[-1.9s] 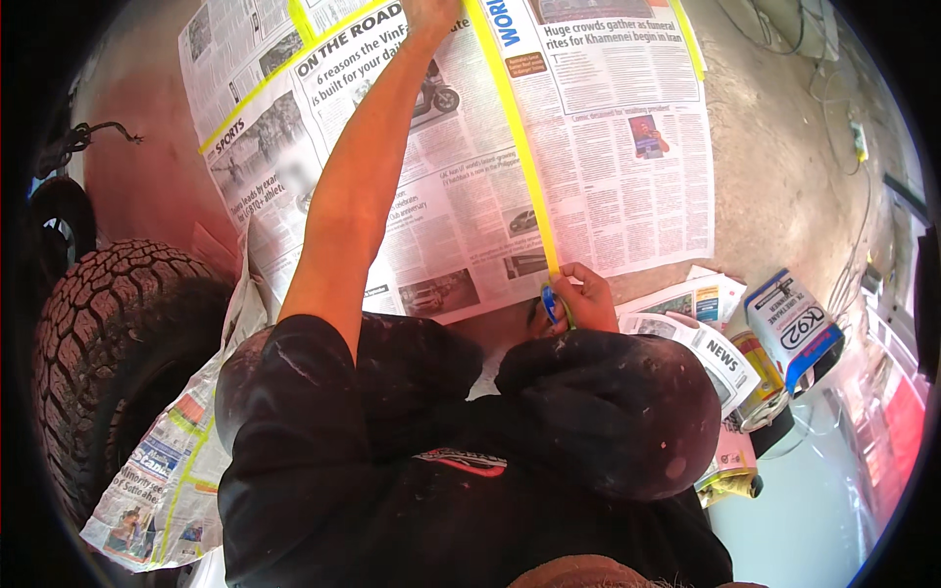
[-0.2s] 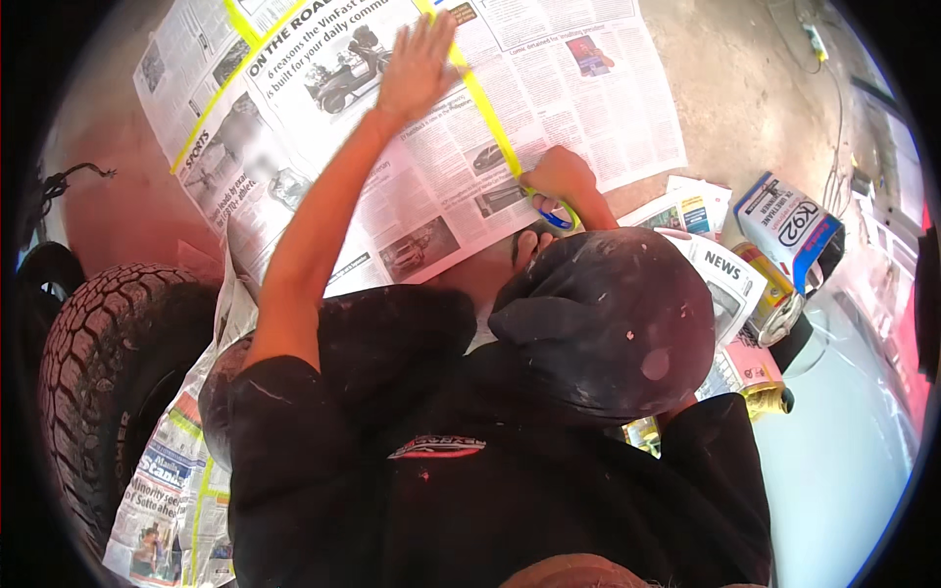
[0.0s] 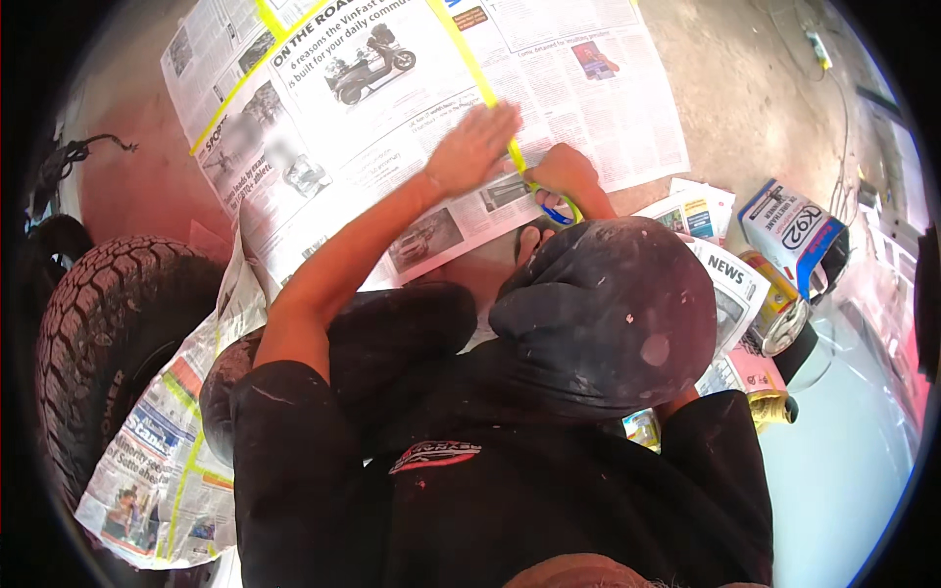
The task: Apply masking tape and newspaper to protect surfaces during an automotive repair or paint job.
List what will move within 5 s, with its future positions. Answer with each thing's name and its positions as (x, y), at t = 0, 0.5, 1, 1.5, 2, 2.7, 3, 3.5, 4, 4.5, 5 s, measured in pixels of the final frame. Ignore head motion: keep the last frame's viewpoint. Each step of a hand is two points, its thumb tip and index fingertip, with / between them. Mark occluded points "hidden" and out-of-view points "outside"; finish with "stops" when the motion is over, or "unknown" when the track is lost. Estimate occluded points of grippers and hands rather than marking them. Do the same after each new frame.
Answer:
large sheet of taped-together newspaper pages: (375, 71) (375, 71) (375, 71) (375, 71) (375, 71) (375, 71) (375, 71) (375, 71) (375, 71) (357, 45) (353, 53)
yellow masking tape roll with blue core: (559, 207) (555, 199) (564, 174) (604, 198) (607, 196) (600, 196) (587, 191) (590, 192) (630, 164) outside outside
left hand: (511, 162)/(514, 110) (503, 172)/(514, 119) (535, 187)/(548, 126) (553, 176)/(558, 104) (560, 188)/(578, 128) (558, 224)/(586, 154) (556, 224)/(588, 154) (558, 215)/(589, 154) (561, 218)/(593, 161) (263, 106)/(222, 133) (264, 149)/(239, 179)
right hand: (529, 178)/(542, 189) (529, 173)/(540, 182) (546, 142)/(541, 156) (589, 171)/(588, 175) (587, 171)/(592, 177) (580, 161)/(581, 173) (590, 160)/(583, 170) (596, 163)/(591, 173) (641, 140)/(634, 138) outside outside

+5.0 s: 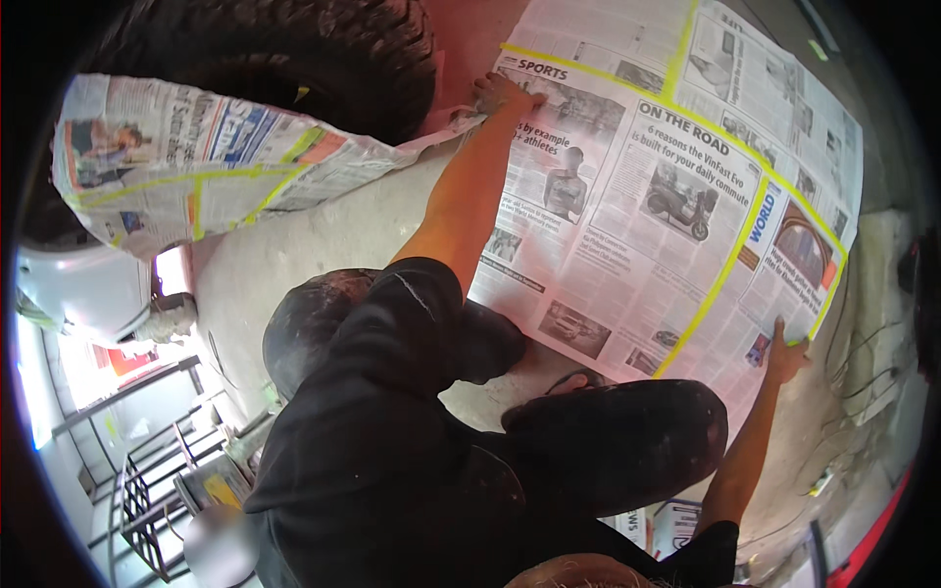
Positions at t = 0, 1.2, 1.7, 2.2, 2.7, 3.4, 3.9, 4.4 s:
large sheet of taped-together newspaper pages: (676, 188) (679, 191) (680, 191) (682, 185) (686, 128) (151, 258) (223, 152) (178, 187)
yellow masking tape roll with blue core: (790, 347) (791, 345) (793, 345) (791, 342) (801, 293) hidden (70, 132) (89, 96)
left hand: (539, 103)/(498, 86) (512, 118)/(467, 110) (500, 118)/(470, 108) (566, 78)/(551, 80) (528, 26)/outside unknown
right hand: (779, 320)/(809, 336) (779, 321)/(808, 339) (780, 321)/(809, 339) (779, 318)/(808, 335) (792, 279)/(811, 280) unknown

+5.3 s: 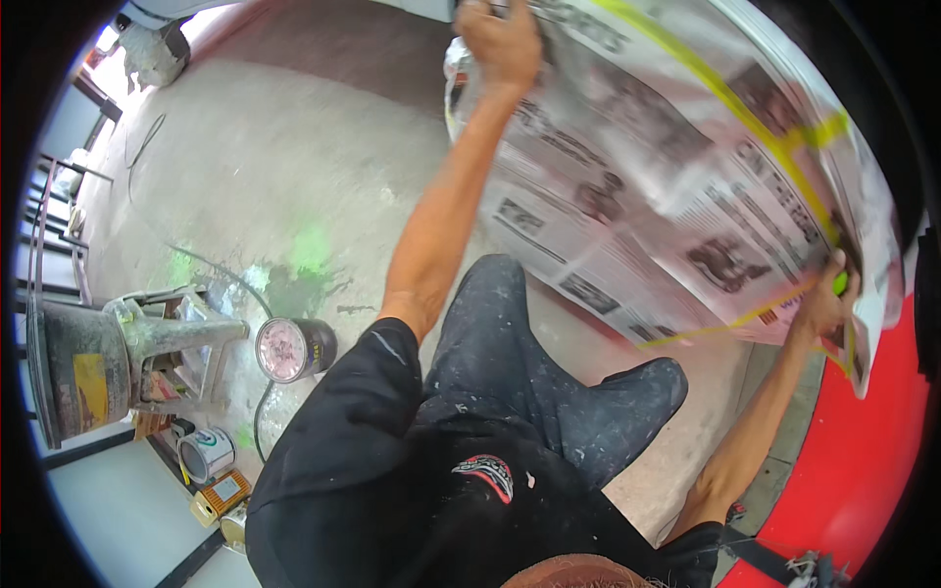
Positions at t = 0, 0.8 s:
large sheet of taped-together newspaper pages: (706, 206) (674, 199)
yellow masking tape roll with blue core: (840, 282) (811, 254)
right hand: (839, 249)/(846, 254) (807, 220)/(834, 232)

